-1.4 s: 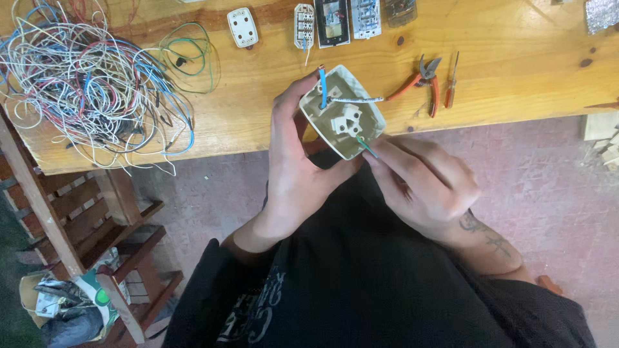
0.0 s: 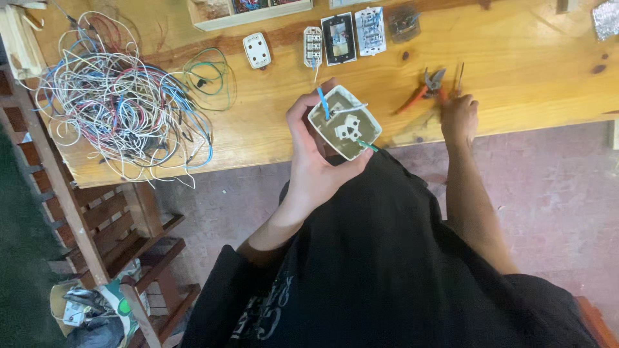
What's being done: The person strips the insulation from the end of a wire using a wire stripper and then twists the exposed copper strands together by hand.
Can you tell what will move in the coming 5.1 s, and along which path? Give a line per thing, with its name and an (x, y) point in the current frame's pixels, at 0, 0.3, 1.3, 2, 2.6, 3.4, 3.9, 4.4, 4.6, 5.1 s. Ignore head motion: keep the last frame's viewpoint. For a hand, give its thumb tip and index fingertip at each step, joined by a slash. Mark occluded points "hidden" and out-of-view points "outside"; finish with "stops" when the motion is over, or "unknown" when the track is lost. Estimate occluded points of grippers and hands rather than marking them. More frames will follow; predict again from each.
white socket box with short wires: (344, 123) (338, 124) (350, 133) (352, 142) (336, 145) (343, 145) (335, 143) (340, 130) (342, 128) (329, 121)
orange-handled screwdriver: (458, 89) (465, 89) (415, 150) (379, 164) (351, 158) hidden hidden hidden hidden hidden
left hand: (370, 156)/(324, 104) (366, 153)/(314, 101) (379, 162)/(335, 105) (376, 165)/(340, 115) (368, 172)/(320, 115) (372, 173)/(326, 114) (365, 172)/(318, 112) (371, 161)/(330, 98) (370, 160)/(327, 98) (361, 152)/(312, 90)
right hand: (439, 85)/(464, 103) (468, 79)/(463, 96) (424, 160)/(444, 128) (390, 159)/(465, 175) (417, 186)/(382, 162) (416, 202)/(365, 160) (400, 179)/(376, 157) (360, 174)/(367, 154) (368, 176)/(359, 157) (395, 169)/(358, 164)

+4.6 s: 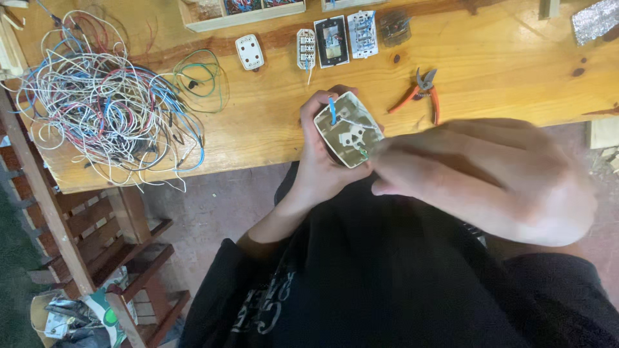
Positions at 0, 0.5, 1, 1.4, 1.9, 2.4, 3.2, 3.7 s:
white socket box with short wires: (348, 130) (336, 123) (332, 128) (340, 116) (349, 98) (358, 100) stops
orange-handled screwdriver: hidden hidden hidden (425, 127) (479, 92) (462, 82) stops
left hand: (376, 161)/(334, 100) (367, 153)/(320, 92) (364, 160)/(318, 98) (366, 140)/(324, 94) (362, 115)/(338, 78) (364, 120)/(352, 83) stops
right hand: (384, 177)/(378, 158) (408, 170)/(376, 165) (392, 168)/(369, 159) (394, 132)/(439, 133) (466, 103)/(480, 94) (433, 89)/(449, 81) (366, 87)/(362, 89) (362, 86)/(361, 87)

